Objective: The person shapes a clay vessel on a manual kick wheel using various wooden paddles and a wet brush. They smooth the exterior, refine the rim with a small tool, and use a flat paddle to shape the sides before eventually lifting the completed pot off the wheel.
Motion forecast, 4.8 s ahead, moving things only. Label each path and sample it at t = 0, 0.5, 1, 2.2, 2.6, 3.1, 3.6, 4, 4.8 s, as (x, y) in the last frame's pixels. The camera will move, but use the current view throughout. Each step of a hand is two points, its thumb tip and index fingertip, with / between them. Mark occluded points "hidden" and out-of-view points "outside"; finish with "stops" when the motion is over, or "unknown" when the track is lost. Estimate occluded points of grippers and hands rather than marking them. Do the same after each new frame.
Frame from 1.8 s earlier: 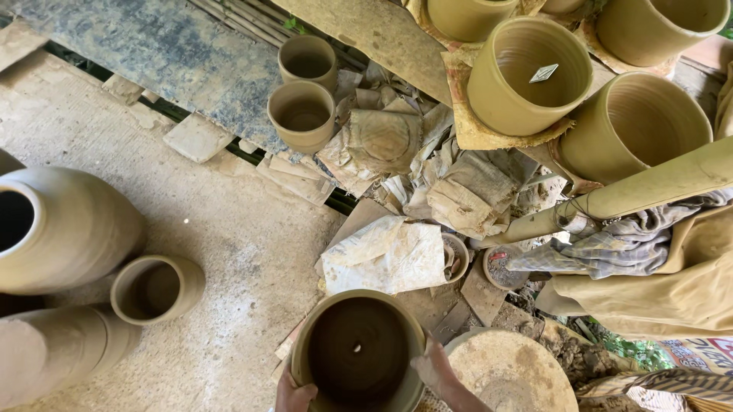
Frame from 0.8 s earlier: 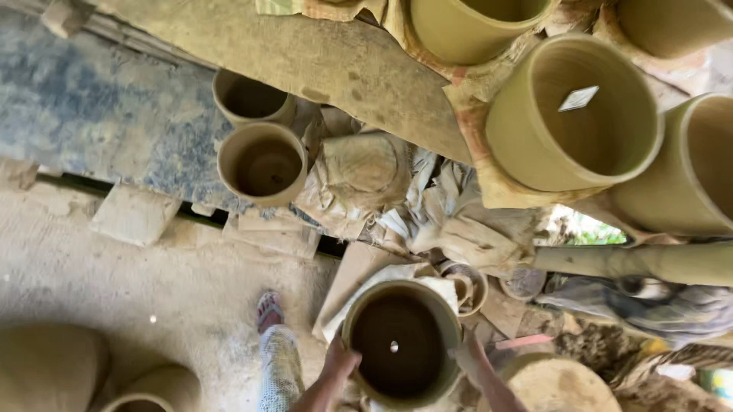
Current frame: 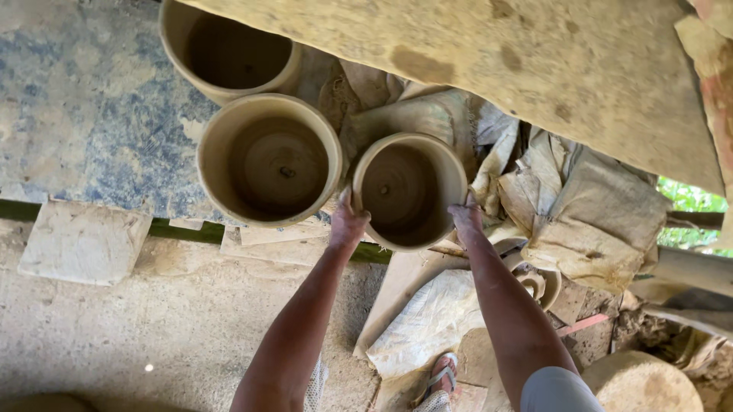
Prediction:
clay pot with drainage hole: (409, 191) (434, 152) stops
clay pot with rough flat base: outside outside outside (414, 391) outside outside outside outside outside
left hand: (365, 215)/(348, 189) (251, 380)/outside (240, 338)/(219, 350) (320, 338)/(299, 329) (388, 411)/(402, 377) outside/(451, 405) outside/(552, 408) outside/(570, 405) outside
right hand: (450, 198)/(452, 193) (410, 287)/(417, 271) (469, 286)/(469, 270) outside outside outside outside outside outside

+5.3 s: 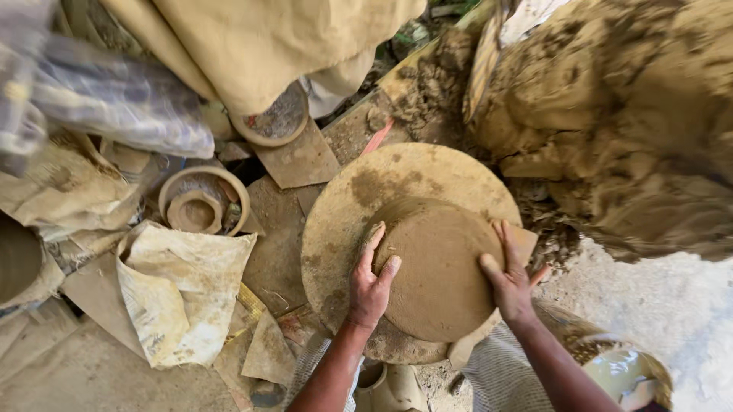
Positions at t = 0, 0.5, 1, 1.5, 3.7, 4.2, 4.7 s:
clay pot with rough flat base: (435, 270) (440, 286) (403, 269) (410, 248) hidden hidden (441, 285)
flat wooden paddle: (513, 257) (513, 257) (513, 257) (513, 257) outside (607, 395) outside
left hand: (394, 257)/(379, 227) (403, 305)/(382, 256) (330, 261)/(344, 229) (333, 247)/(346, 224) unknown
right hand: (482, 257)/(503, 223) (488, 279)/(498, 239) (472, 267)/(474, 228) (490, 278)/(490, 238) outside outside/(600, 411) (464, 391)/(470, 385)

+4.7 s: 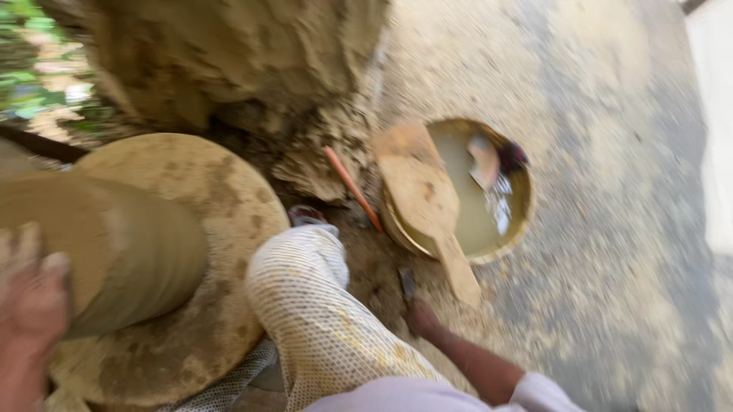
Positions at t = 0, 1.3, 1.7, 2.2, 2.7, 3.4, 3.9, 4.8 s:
clay pot with rough flat base: (97, 254) (73, 270) (55, 311) (53, 292) (49, 286) (49, 287) (44, 279) (43, 288)
round pottery wheel: (160, 270) (160, 270) (160, 270) (160, 270) (161, 288) (161, 285) (158, 279) (160, 286)
metal trimming knife: (409, 292) (347, 237) (145, 245) (141, 222) (134, 219) (126, 225) (123, 227) (116, 223)
long curved clay strip: hidden hidden hidden hidden hidden (106, 191) (98, 180) (72, 180)
left hand: (67, 246)/(33, 215) outside (104, 331)/(22, 286) (109, 311)/(29, 279) (111, 300)/(27, 273) (118, 277)/(30, 269) (118, 251)/(23, 254) (118, 296)/(31, 276)
right hand: (396, 309)/(401, 297) (329, 195)/(332, 190) (128, 211)/(131, 197) (127, 208)/(127, 195) (135, 218)/(143, 192) (139, 231)/(151, 200) (139, 231)/(144, 200) (133, 230)/(137, 204)

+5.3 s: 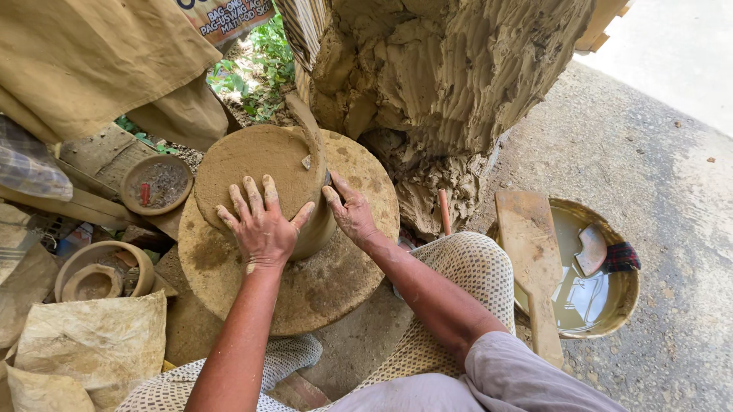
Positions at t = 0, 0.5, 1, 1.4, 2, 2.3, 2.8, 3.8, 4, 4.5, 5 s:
long curved clay strip: (308, 128) (308, 128) (295, 124) (297, 120) (296, 121) (293, 128) (292, 121) (277, 124) (272, 124) (252, 119) (237, 126)
left hand: (312, 208)/(265, 178) (323, 204)/(270, 173) (298, 230)/(259, 183) (306, 219)/(262, 180) (320, 191)/(263, 165) (295, 236)/(262, 179) (302, 220)/(266, 182) (291, 238)/(267, 185) (297, 228)/(268, 182) (307, 208)/(263, 173) (316, 214)/(261, 173)
right hand: (325, 192)/(332, 173) (328, 194)/(333, 176) (325, 186)/(335, 192) (325, 188)/(335, 192) (322, 193)/(334, 195) (324, 189)/(334, 196) (326, 186)/(334, 190) (326, 185)/(338, 192) (326, 182)/(339, 189) (319, 188)/(331, 193) (318, 194)/(329, 193)

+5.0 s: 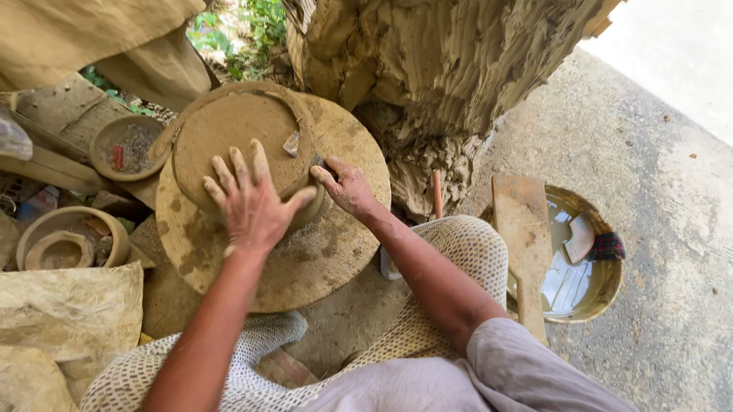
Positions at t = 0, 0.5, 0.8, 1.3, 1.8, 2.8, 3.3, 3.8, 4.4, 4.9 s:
round pottery wheel: (274, 204) (283, 197) (281, 193) (276, 195) (277, 197) (278, 195) (304, 204) stops
metal trimming knife: (315, 159) (323, 148) (321, 152) (317, 155) (322, 145) (319, 146) (339, 152) (307, 95) (481, 129) (646, 258)
long curved clay strip: (229, 88) (236, 88) (229, 86) (215, 92) (207, 95) (210, 98) (201, 90) (174, 167) (98, 52) (556, 220)
left hand: (312, 191)/(253, 143) (292, 206)/(252, 155) (300, 194)/(250, 148) (309, 178)/(247, 143) (296, 210)/(252, 141) (309, 182)/(253, 137) (308, 180)/(254, 130) (181, 202)/(162, 192) (200, 197)/(149, 155) (558, 228)/(561, 193)
right hand: (314, 170)/(325, 170) (322, 160)/(330, 164) (318, 164)/(329, 169) (315, 169)/(327, 172) (321, 156)/(335, 167) (319, 153)/(330, 159) (337, 172)/(345, 167) (286, 109)/(293, 98) (448, 190)/(466, 168) (621, 263)/(624, 256)

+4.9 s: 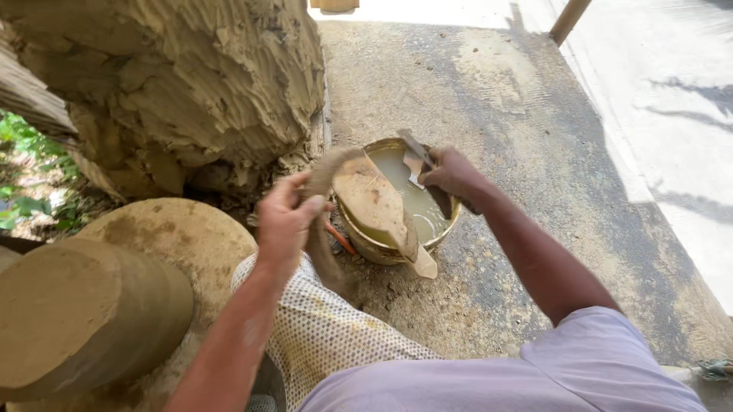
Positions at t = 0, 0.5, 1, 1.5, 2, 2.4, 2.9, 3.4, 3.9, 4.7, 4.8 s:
clay pot with rough flat base: (89, 315) (89, 315) (89, 315) (89, 315) (105, 311) (112, 323) (105, 316) (98, 314) (89, 321) (84, 328) (91, 330)
round pottery wheel: (143, 309) (143, 309) (143, 309) (143, 309) (143, 309) (143, 309) (127, 331) (120, 338) (105, 354) (101, 367) (106, 370)
metal trimming knife: (433, 167) (490, 219) (456, 192) (479, 196) (180, 245) (162, 259) (155, 253) (153, 258) (150, 266) (146, 306) (142, 312)
long curved clay strip: (321, 195) (454, 238) (438, 235) (413, 193) hidden hidden hidden hidden hidden hidden hidden
left hand: (320, 201)/(313, 173) (440, 200)/(425, 172) (242, 239)/(218, 201) (19, 391)/(17, 381) (119, 363)/(43, 323) (135, 364)/(63, 340) (133, 337)/(62, 329) (134, 325)/(61, 326) (125, 312)/(45, 329) (124, 313)/(41, 338) (127, 316)/(44, 339)
right hand: (420, 182)/(423, 175) (465, 220)/(472, 205) (455, 207)/(461, 196) (458, 185)/(458, 172) (172, 223)/(173, 235) (153, 246)/(180, 265) (155, 244)/(174, 251) (154, 252)/(164, 255) (157, 264)/(167, 262) (150, 299)/(166, 300) (146, 302)/(163, 302)

